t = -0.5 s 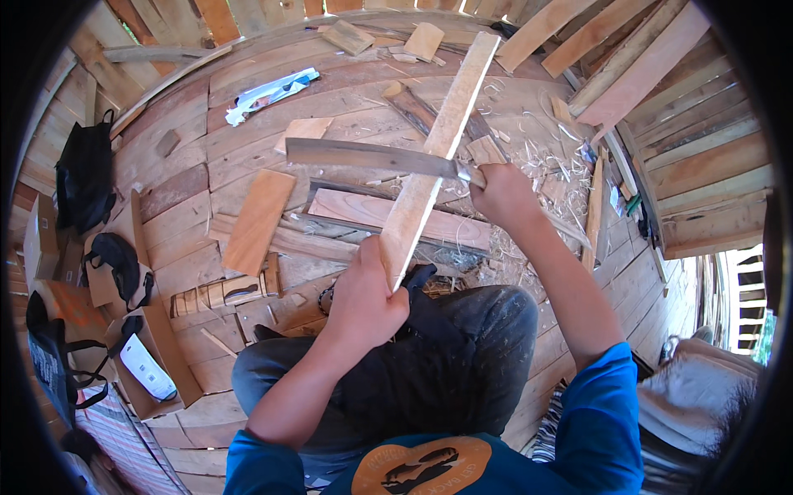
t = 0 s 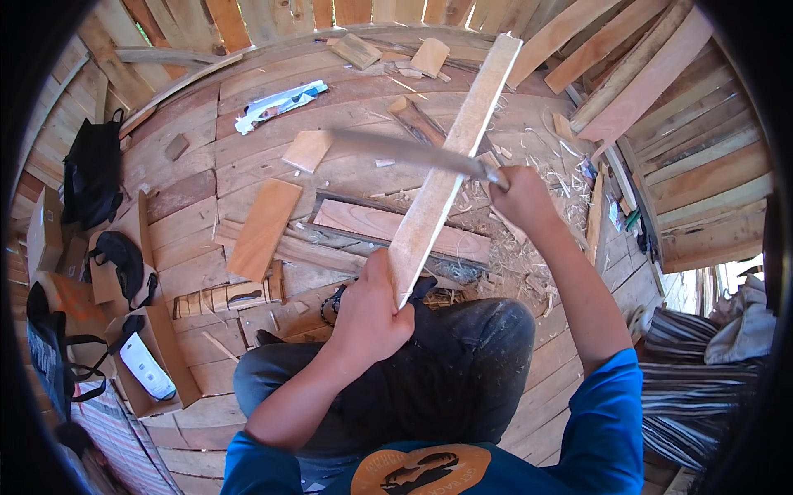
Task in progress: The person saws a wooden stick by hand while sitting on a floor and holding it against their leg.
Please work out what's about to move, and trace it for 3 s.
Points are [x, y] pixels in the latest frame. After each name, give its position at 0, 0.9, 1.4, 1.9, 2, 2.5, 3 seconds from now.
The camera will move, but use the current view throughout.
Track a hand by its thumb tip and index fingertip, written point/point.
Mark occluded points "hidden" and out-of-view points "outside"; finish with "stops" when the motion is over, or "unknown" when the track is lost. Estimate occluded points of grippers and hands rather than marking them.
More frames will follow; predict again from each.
long pale wooden stick: [454, 162] [470, 158] [543, 242] [520, 331] [519, 328] [517, 321] [512, 319]
hand saw with long handle: [428, 156] [439, 157] [505, 222] [486, 348] [489, 337] [546, 271] [495, 308]
left hand: [400, 303]/[383, 258] [407, 307]/[391, 259] [439, 353]/[430, 303] [451, 416]/[442, 391] [448, 413]/[442, 389] stops
right hand: [494, 183]/[498, 184] [512, 178]/[521, 175] [550, 285]/[555, 289] [529, 375]/[532, 376] [532, 365]/[535, 365] [568, 319]/[570, 321] [544, 331]/[545, 331]

